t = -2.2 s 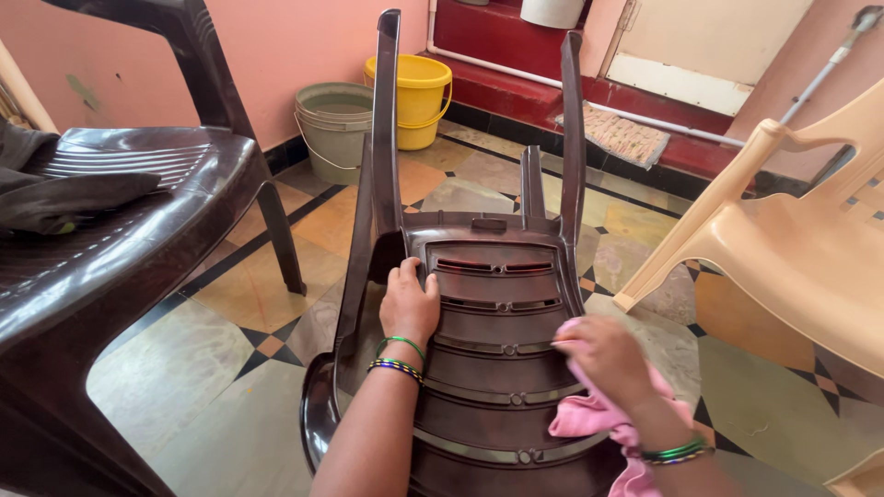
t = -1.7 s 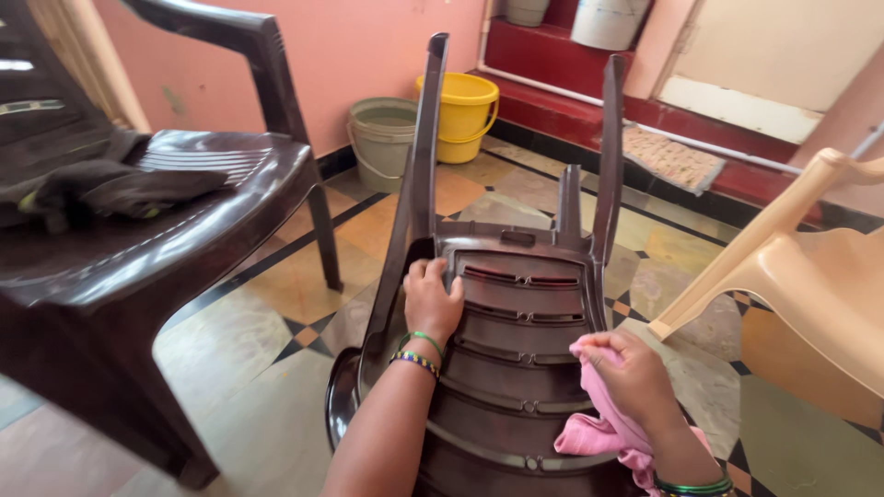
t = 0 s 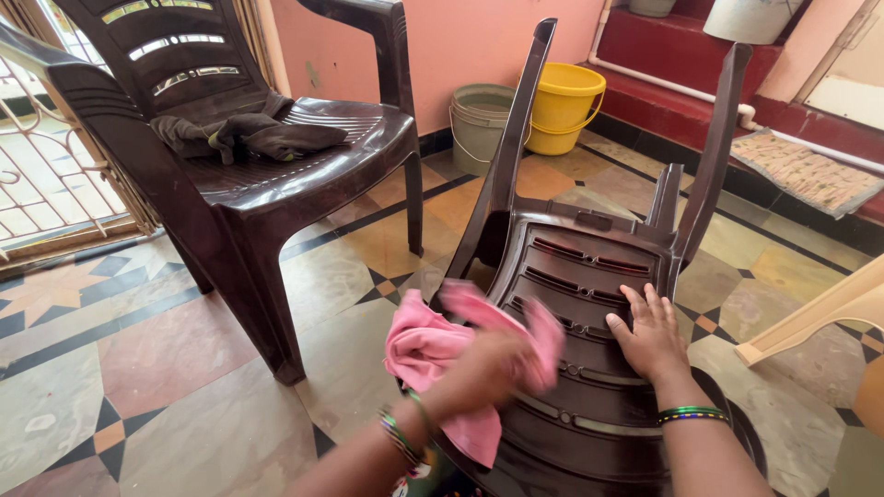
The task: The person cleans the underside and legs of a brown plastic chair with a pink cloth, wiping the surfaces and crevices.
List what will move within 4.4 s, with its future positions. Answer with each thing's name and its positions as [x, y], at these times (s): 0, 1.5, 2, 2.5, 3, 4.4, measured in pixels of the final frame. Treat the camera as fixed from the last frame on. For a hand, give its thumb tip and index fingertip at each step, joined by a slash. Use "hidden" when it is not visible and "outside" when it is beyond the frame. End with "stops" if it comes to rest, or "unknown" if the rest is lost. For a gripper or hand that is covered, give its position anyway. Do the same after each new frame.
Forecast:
pink cloth: [449, 352] [475, 347] [477, 332] [478, 344] [488, 350] [516, 405]
left hand: [510, 375]/[518, 365] [579, 384]/[587, 356] [491, 330]/[474, 288] [433, 349]/[430, 351] [484, 341]/[493, 320] outside
right hand: [609, 318]/[627, 286] [609, 315]/[628, 283] [616, 318]/[634, 286] [613, 320]/[631, 288] [621, 314]/[636, 283] [644, 316]/[634, 298]

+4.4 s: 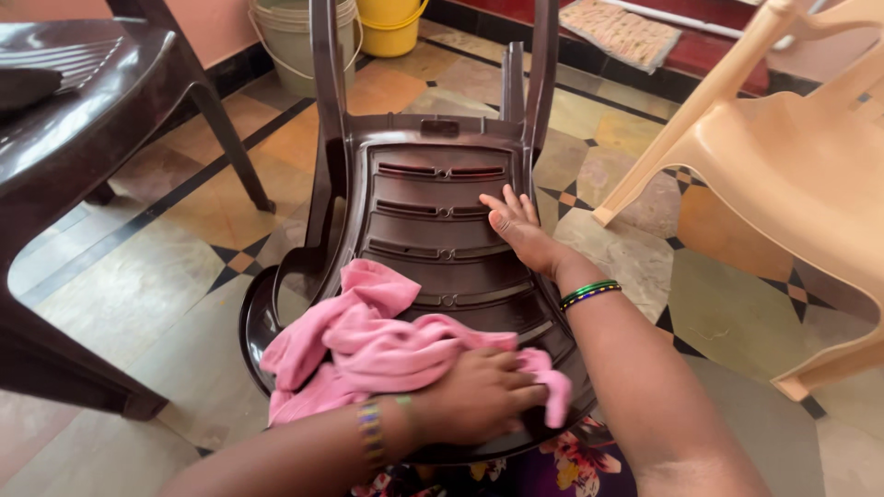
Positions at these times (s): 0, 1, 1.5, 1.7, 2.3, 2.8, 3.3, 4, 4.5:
pink cloth: [387, 348] [115, 382] [91, 417] [119, 384] [144, 403] [221, 324] [355, 363] [347, 434] [347, 434]
dark brown plastic chair: [442, 211] [438, 215] [443, 217] [441, 214] [442, 220] [443, 226] [437, 233] [440, 226] [439, 225]
left hand: [513, 431]/[538, 390] [295, 406]/[302, 382] [349, 345]/[356, 341] [323, 249]/[324, 236] [378, 321]/[380, 272] [323, 214]/[318, 179] [391, 238]/[371, 210] [476, 357]/[473, 294] [456, 257]/[441, 211]
right hand: [494, 217]/[484, 199] [468, 238]/[480, 199] [471, 236]/[485, 197] [473, 236]/[486, 198] [471, 287]/[485, 243] [476, 293]/[489, 249] [484, 306]/[494, 271] [486, 301]/[487, 289] [507, 307]/[502, 294]

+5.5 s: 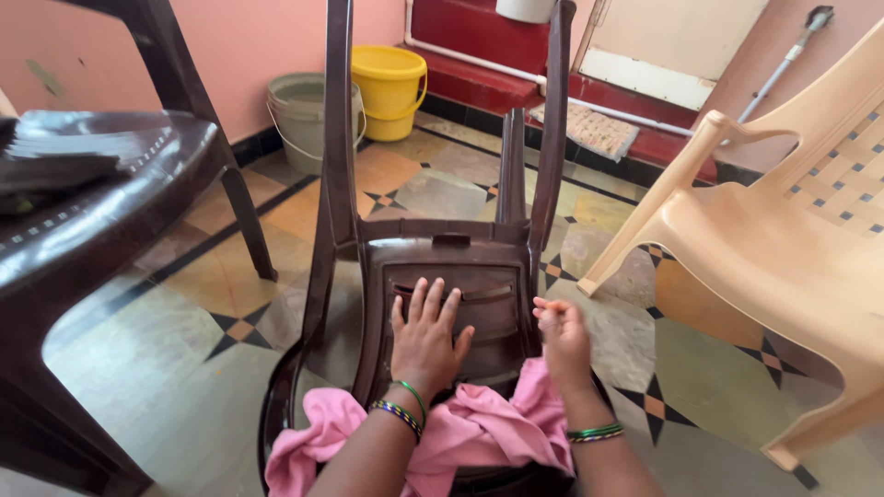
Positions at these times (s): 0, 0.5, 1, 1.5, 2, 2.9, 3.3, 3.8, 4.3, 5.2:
pink cloth: [463, 431] [466, 423] [748, 480] [529, 334] [553, 313] [542, 247] [546, 284] [527, 271] [547, 358] [599, 410]
right hand: [553, 314]/[554, 309] [579, 358]/[576, 355] [849, 368]/[836, 371] [545, 293]/[544, 284] [491, 295]/[520, 259] [524, 246]/[530, 232] [516, 304]/[523, 279] [510, 290]/[516, 272] [552, 384]/[550, 379] [586, 449]/[570, 435]

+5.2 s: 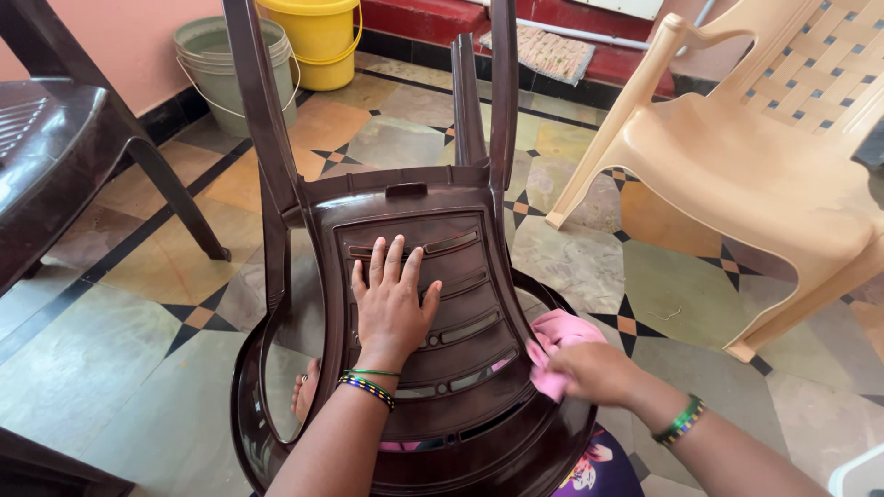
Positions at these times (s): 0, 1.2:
pink cloth: [559, 345] [518, 271]
right hand: [559, 376]/[543, 366] [492, 205]/[499, 200]

